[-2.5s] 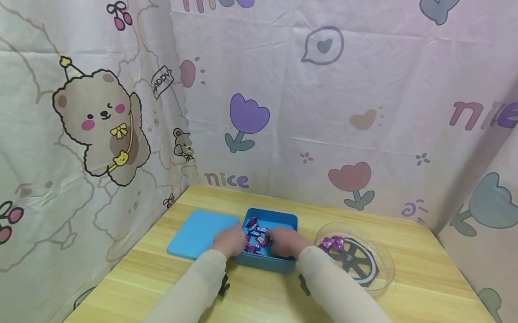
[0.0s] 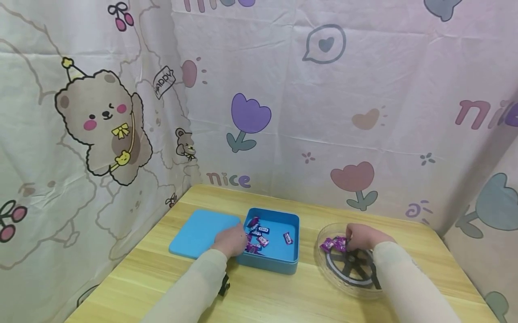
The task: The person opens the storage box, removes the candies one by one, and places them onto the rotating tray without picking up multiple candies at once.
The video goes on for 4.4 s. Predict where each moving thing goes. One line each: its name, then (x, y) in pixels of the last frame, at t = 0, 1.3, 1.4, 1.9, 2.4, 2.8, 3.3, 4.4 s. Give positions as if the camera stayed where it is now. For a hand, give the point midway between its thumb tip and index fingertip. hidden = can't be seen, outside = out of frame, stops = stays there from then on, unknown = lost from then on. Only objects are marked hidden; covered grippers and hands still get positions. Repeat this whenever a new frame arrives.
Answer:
purple wrapped candy: (288, 239) (288, 239) (288, 239) (288, 239) hidden hidden hidden (322, 218)
right hand: (346, 247) (294, 231) (290, 232) (279, 239) (276, 238) (275, 239) (274, 240) (318, 220)

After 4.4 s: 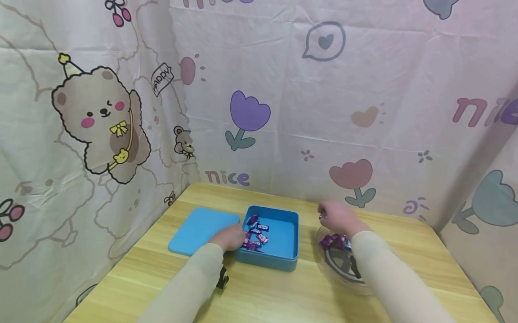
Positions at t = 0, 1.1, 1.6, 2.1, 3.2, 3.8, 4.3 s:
purple wrapped candy: (322, 215) (357, 243) stops
right hand: (317, 218) (354, 249) (349, 242) (328, 233) (269, 235) (256, 242) (257, 246)

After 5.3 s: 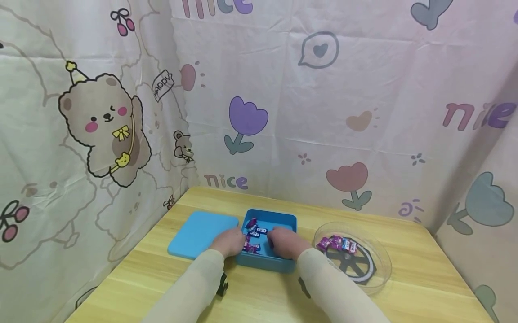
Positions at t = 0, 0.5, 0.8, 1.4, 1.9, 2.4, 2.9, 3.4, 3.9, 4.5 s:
purple wrapped candy: (270, 240) (286, 226) (310, 224) (354, 238) (360, 246) (357, 245) (359, 248) stops
right hand: (265, 249) (281, 232) (307, 231) (351, 246) (358, 255) (351, 249) (324, 238) (294, 233) (268, 237) (249, 240)

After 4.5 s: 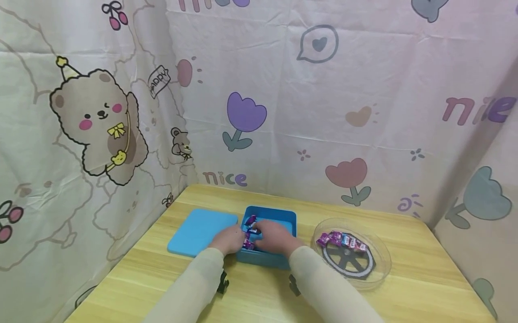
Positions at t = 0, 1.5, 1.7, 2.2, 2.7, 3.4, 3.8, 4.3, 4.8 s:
purple wrapped candy: hidden (245, 239) (245, 240) (251, 239) (255, 234) (262, 230) (274, 224) (309, 218) (326, 227)
right hand: (248, 238) (238, 241) (239, 242) (246, 245) (250, 244) (254, 238) (270, 230) (306, 224) (324, 232)

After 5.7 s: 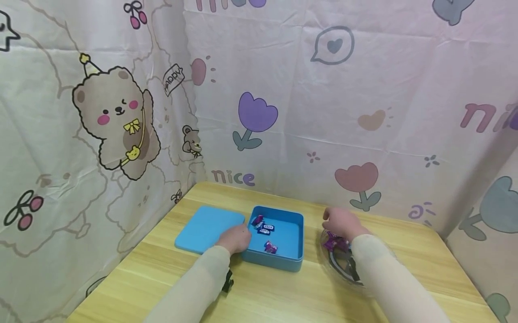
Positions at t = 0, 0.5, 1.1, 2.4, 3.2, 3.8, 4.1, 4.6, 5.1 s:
purple wrapped candy: (269, 246) (269, 246) (269, 246) (273, 241) (284, 229) (320, 223) (343, 225) (381, 246) (380, 253)
right hand: (321, 225) (292, 231) (265, 249) (268, 246) (277, 235) (316, 229) (340, 233) (378, 253) (378, 260)

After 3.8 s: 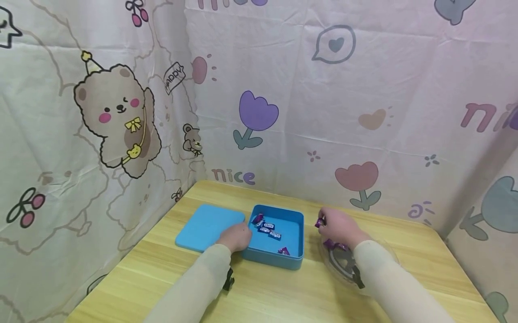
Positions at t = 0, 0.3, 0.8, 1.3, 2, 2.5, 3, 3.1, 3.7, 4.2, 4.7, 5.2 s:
purple wrapped candy: (321, 222) (344, 224) (381, 244) (380, 252) hidden hidden (381, 255) stops
purple wrapped candy: (283, 251) (283, 251) (283, 251) (283, 251) (283, 251) (283, 251) (283, 251) (283, 251) (284, 249) (281, 244) (281, 240) (286, 232)
right hand: (317, 228) (340, 231) (378, 252) (378, 258) (352, 246) (315, 239) (284, 240) (281, 243) (275, 253) (271, 250) (274, 249) (277, 238)

